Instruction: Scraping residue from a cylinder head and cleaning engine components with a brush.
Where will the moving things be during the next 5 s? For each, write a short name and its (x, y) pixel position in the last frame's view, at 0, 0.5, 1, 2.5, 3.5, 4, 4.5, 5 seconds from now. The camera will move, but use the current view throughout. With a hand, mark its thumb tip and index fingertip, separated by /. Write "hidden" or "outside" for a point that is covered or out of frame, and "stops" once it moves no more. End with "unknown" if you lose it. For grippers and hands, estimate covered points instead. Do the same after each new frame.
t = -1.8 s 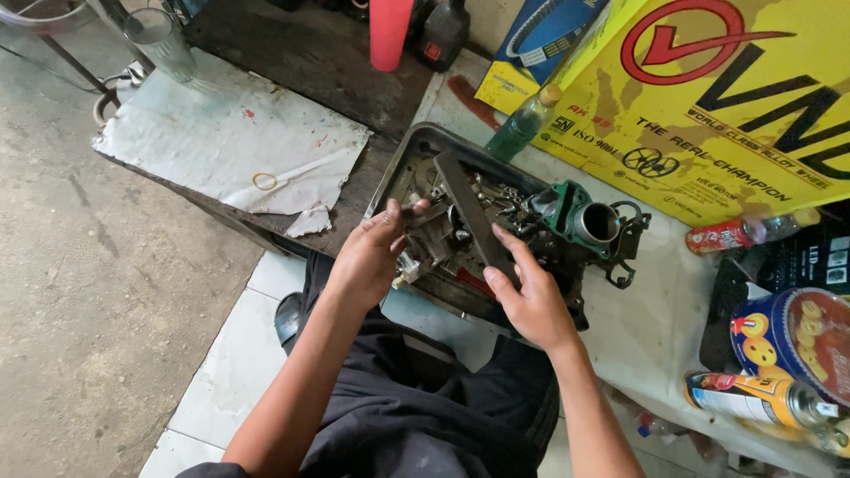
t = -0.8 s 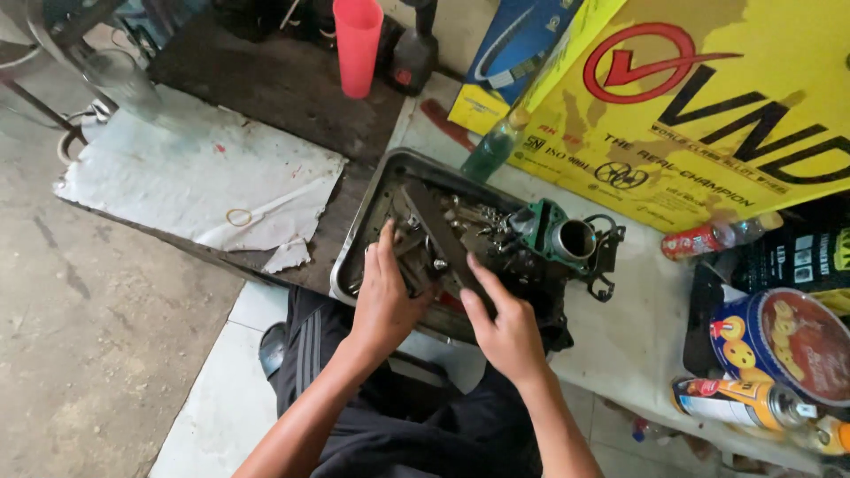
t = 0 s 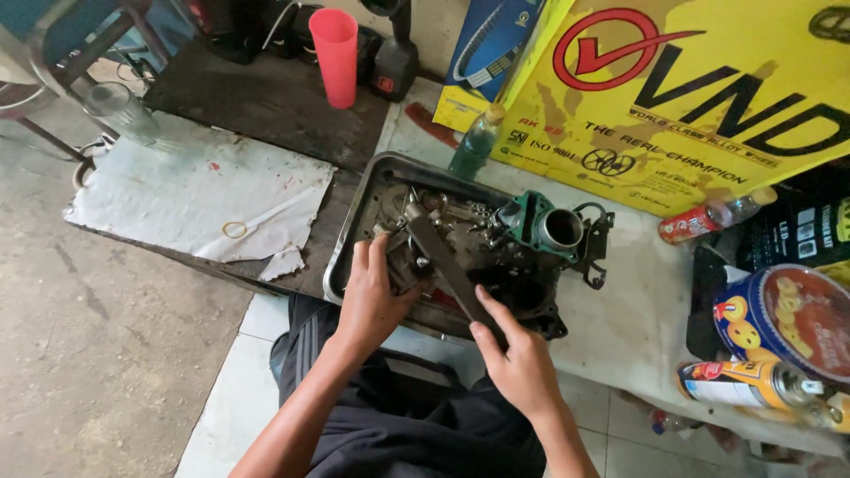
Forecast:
long flat dark sharpening stone: (453, 278) (423, 234) (448, 271) (462, 263) (442, 263) (453, 286) (442, 255) (444, 280)
left hand: (416, 290)/(387, 234) (420, 289)/(385, 235) (419, 290)/(383, 233) (415, 291)/(387, 231) (416, 288)/(388, 231) (407, 305)/(408, 235) (429, 301)/(405, 235) (412, 298)/(407, 233)
right hand: (476, 332)/(480, 291) (441, 285)/(444, 247) (468, 322)/(467, 282) (461, 325)/(473, 294) (426, 320)/(442, 296) (454, 351)/(475, 311) (445, 312)/(456, 284) (447, 341)/(461, 308)

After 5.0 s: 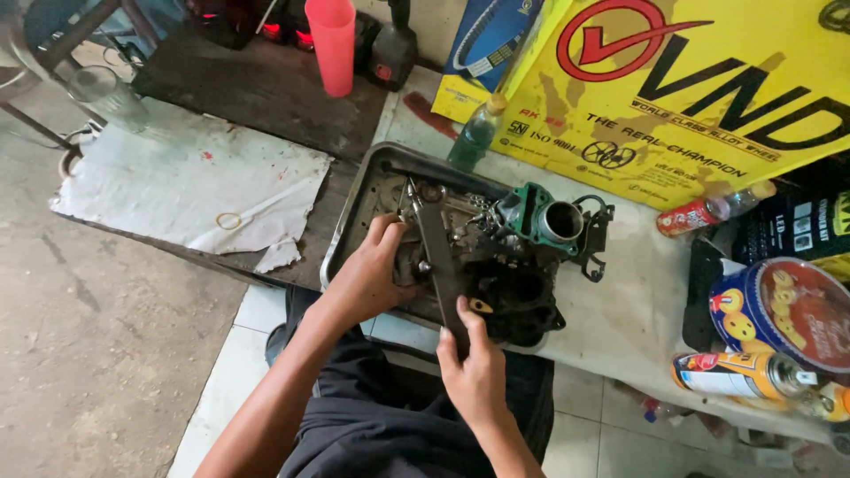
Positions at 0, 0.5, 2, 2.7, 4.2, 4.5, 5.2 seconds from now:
long flat dark sharpening stone: (444, 275) (439, 260) (450, 294) (446, 291) (462, 298) (456, 256) (453, 251)
grey metal cylinder head: (409, 259) (410, 261) (411, 250) (406, 257) (398, 242) (403, 238) (404, 238)
left hand: (411, 293)/(406, 227) (412, 292)/(406, 225) (427, 290)/(408, 221) (408, 291)/(408, 219) (370, 266)/(403, 204) (407, 279)/(390, 174) (416, 265)/(374, 173)
right hand: (445, 337)/(460, 304) (441, 324)/(455, 291) (448, 350)/(461, 317) (449, 355)/(464, 322) (472, 367)/(474, 329) (469, 296)/(465, 272) (483, 299)/(474, 288)

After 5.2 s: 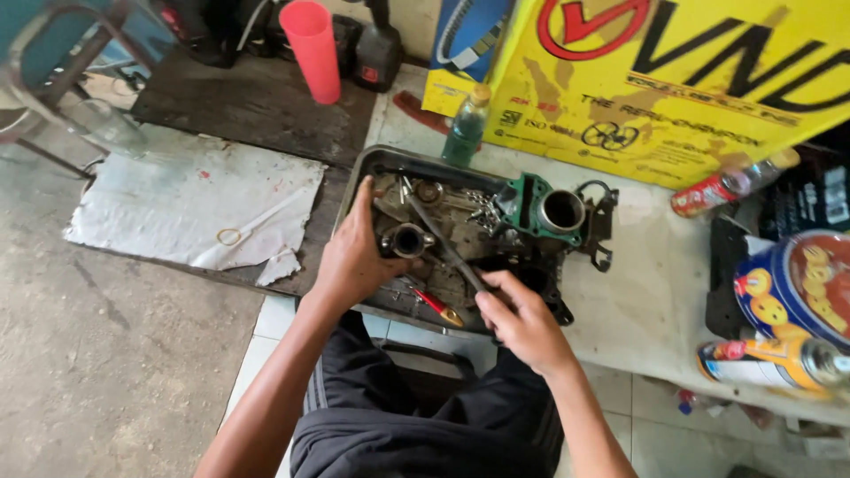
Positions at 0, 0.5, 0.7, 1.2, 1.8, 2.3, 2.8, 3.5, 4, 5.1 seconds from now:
long flat dark sharpening stone: (449, 251) (447, 243) (426, 217) (443, 277) (440, 269) (428, 243) (441, 271) (437, 245) (443, 242) (438, 259)
left hand: (414, 268)/(365, 180) (419, 274)/(367, 181) (414, 270)/(367, 186) (410, 283)/(394, 190) (397, 263)/(392, 192) (405, 266)/(392, 188) (405, 265)/(392, 191) (414, 261)/(393, 184) (415, 260)/(388, 179) (399, 282)/(379, 211)
right hand: (483, 298)/(474, 287) (474, 287)/(470, 272) (449, 267)/(447, 245) (453, 335)/(468, 301) (457, 319)/(463, 293) (437, 295)/(445, 266) (449, 321)/(459, 293) (438, 295)/(451, 269) (439, 291)/(455, 266) (436, 316)/(432, 301)

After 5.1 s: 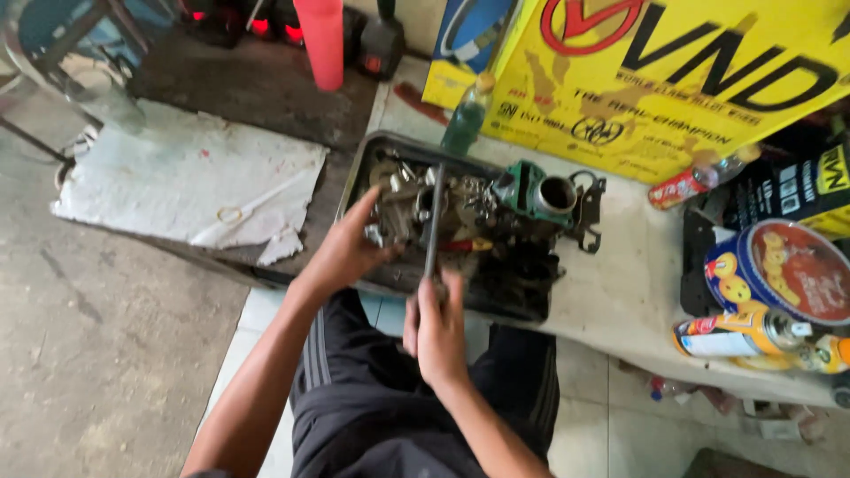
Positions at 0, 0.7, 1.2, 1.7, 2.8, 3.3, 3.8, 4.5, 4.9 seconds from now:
long flat dark sharpening stone: (434, 232) (437, 232) (441, 216) (438, 214) (447, 224) (460, 239) (493, 272) (504, 278) (501, 276)
grey metal cylinder head: (398, 219) (399, 226) (408, 226) (403, 222) (407, 218) (410, 220) (416, 219) (414, 193) (402, 191)
left hand: (394, 257)/(377, 189) (400, 260)/(377, 196) (401, 263)/(382, 199) (404, 259)/(373, 198) (410, 258)/(373, 201) (404, 264)/(379, 205) (420, 253)/(385, 189) (420, 214)/(373, 167) (402, 191)/(360, 166)
right hand: (432, 285)/(427, 273) (450, 282)/(441, 268) (445, 267)/(438, 251) (446, 258)/(443, 241) (480, 240)/(481, 222) (462, 305)/(479, 262) (482, 336)/(493, 302) (492, 341)/(495, 317) (489, 337)/(492, 308)

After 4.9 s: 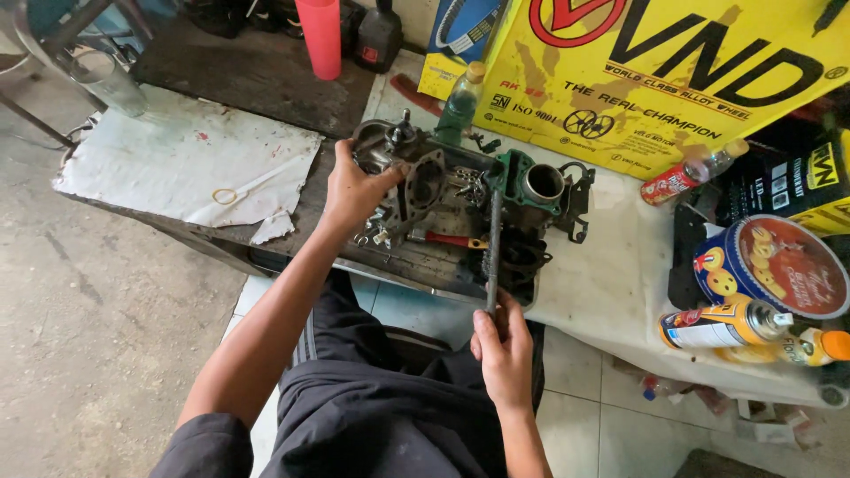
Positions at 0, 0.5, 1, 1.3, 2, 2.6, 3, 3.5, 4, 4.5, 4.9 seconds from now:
long flat dark sharpening stone: (494, 258) (496, 243) (476, 233) (451, 235) (426, 212) (422, 230) (423, 185) (407, 182) (414, 194) (409, 195) (416, 233)
grey metal cylinder head: (398, 173) (387, 172) (379, 182) (388, 198) (396, 208) (390, 214) stops
left hand: (398, 171)/(358, 147) (364, 147)/(348, 160) (349, 161)/(334, 189) (355, 200)/(342, 228) (366, 215)/(352, 239) (399, 263)/(360, 183) (397, 262)/(366, 190) (394, 254)/(362, 190) (391, 256)/(362, 192) (388, 257)/(361, 192) (395, 254)/(360, 194)
right hand: (480, 317)/(484, 290) (482, 309)/(487, 282) (465, 291)/(471, 270) (446, 286)/(459, 263) (436, 250)/(442, 229) (434, 274)/(436, 247) (433, 223)/(434, 198) (418, 215)/(418, 194) (423, 229)/(423, 207) (419, 230)/(418, 206) (439, 274)/(436, 247)

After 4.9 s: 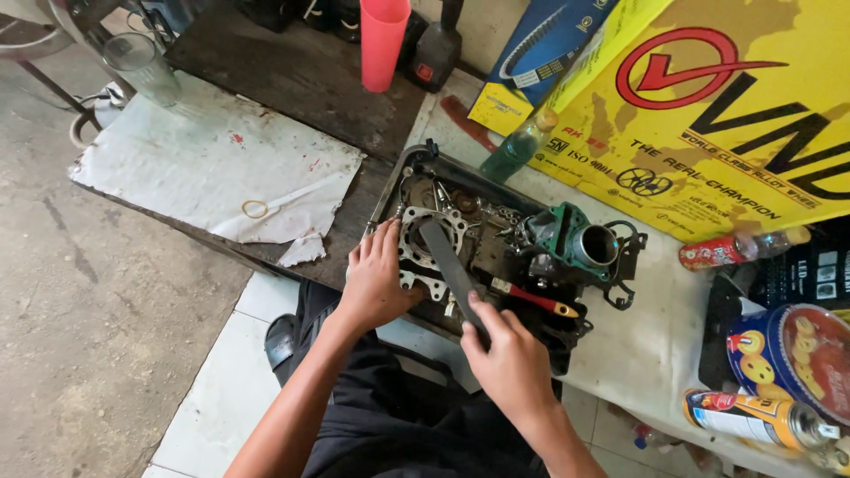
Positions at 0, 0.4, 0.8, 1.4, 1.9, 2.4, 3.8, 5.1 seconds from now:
long flat dark sharpening stone: (454, 279) (464, 274) (461, 220) (465, 251) (463, 266) (462, 236) (462, 235) (466, 222)
right hand: (473, 328)/(474, 298) (474, 322)/(477, 291) (466, 260)/(469, 239) (471, 296)/(476, 265) (472, 312)/(476, 283) (464, 277)/(468, 251) (477, 276)/(476, 253) (466, 264)/(467, 241)

